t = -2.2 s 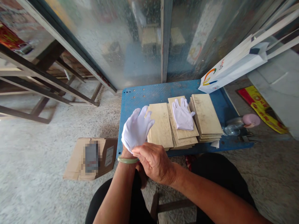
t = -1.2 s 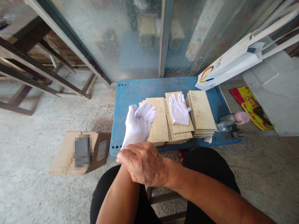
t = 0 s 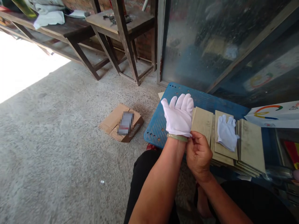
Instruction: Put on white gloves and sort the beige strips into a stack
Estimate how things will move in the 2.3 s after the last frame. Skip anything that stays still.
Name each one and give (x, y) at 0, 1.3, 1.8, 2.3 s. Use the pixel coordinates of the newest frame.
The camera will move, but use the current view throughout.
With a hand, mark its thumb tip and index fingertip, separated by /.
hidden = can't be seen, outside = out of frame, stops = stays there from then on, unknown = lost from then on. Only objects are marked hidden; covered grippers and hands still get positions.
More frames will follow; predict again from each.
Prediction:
white glove: (227, 133) (227, 129) (228, 134) (228, 148)
left hand: (163, 99)/(174, 94) (217, 118)/(210, 118) (237, 140)/(223, 136) (227, 142)/(220, 148)
right hand: (188, 137)/(187, 133) (231, 147)/(228, 143) (239, 143)/(228, 139) (237, 143)/(226, 138)

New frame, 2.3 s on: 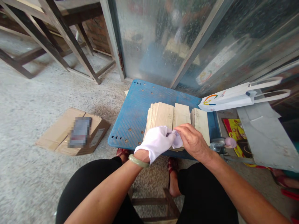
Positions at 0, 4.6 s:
left hand: (175, 133)/(172, 140) (188, 153)/(184, 159)
right hand: (181, 133)/(174, 130) (185, 108)/(169, 93)

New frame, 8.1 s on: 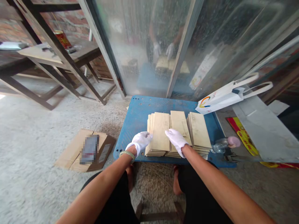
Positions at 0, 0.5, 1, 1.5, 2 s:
beige wooden strip: (160, 131) (158, 129) (156, 135) (151, 141) (160, 156)
left hand: (151, 135)/(150, 138) (155, 135)/(151, 135) (154, 144)/(153, 141) (152, 144)/(150, 145) (155, 162)/(155, 163)
right hand: (165, 131)/(166, 132) (162, 130)/(164, 130) (161, 134)/(164, 137) (159, 136)/(162, 139) (174, 140)/(171, 138)

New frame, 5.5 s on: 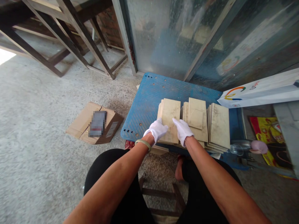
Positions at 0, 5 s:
left hand: (167, 127)/(164, 124) (185, 146)/(181, 143)

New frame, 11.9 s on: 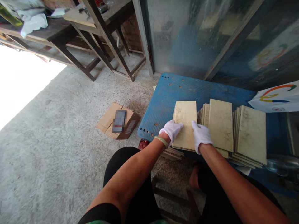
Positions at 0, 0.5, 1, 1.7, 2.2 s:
bunch of beige wooden strips: (185, 125) (184, 119) (183, 141) (175, 183) (164, 166)
right hand: (192, 122)/(190, 127) (194, 120)/(192, 120) (200, 143)/(201, 122) (178, 192)/(183, 187) (164, 171)/(168, 166)

